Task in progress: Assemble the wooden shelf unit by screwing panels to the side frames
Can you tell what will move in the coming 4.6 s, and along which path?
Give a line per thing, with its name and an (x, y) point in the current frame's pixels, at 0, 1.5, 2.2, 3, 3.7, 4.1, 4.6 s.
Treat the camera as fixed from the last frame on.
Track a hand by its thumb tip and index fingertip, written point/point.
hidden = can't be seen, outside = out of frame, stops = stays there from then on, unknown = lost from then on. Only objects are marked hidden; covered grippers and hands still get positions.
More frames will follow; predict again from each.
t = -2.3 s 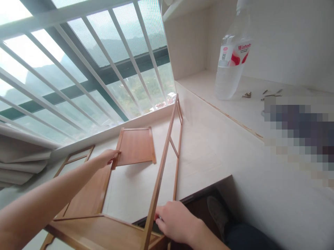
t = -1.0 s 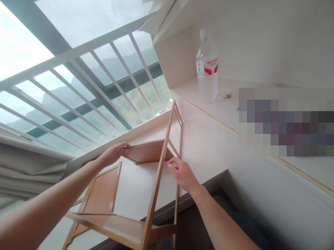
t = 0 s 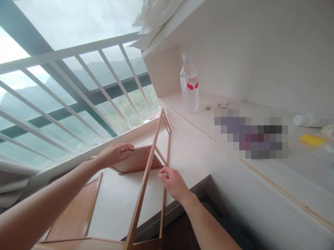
small wooden shelf panel: (137, 159) (117, 164) (117, 164) (121, 160) stops
left hand: (132, 154)/(134, 149) (153, 151)/(152, 151) stops
right hand: (161, 174)/(160, 178) (206, 110)/(207, 109) (201, 110)/(204, 109) (159, 143)/(162, 144) (158, 144)/(160, 146) (158, 144)/(160, 147) (158, 147)/(159, 149)

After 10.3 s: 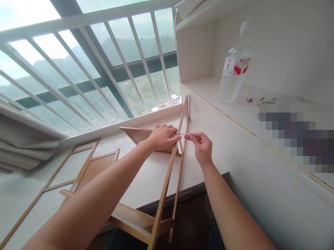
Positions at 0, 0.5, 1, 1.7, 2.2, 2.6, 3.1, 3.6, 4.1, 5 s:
right hand: (191, 135)/(190, 135) (191, 134)/(191, 137) (192, 131)/(191, 135) (192, 135)/(191, 134) (192, 137)/(190, 136) (192, 137)/(190, 136) (192, 130)/(191, 137) (193, 128)/(192, 135) (193, 130)/(191, 134) (194, 133)/(194, 134)

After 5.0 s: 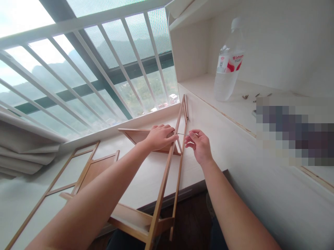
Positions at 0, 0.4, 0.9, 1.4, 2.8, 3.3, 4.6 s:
right hand: (190, 132)/(191, 133) (189, 133)/(189, 139) (189, 134)/(189, 132) (190, 137)/(185, 133) (191, 129)/(188, 140) (190, 131)/(187, 131) (187, 131)/(184, 141)

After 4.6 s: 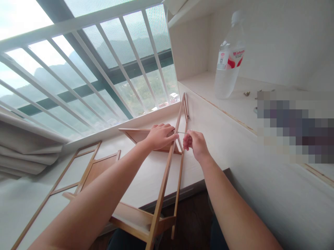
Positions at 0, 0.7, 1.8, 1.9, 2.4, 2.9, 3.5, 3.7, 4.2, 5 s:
right hand: (187, 130)/(184, 140) (188, 132)/(187, 138) (190, 133)/(182, 131) (189, 132)/(183, 132) (190, 133)/(183, 131) (186, 131)/(185, 138) (188, 132)/(189, 140) (188, 132)/(187, 138) (187, 132)/(184, 136) (188, 129)/(191, 141)

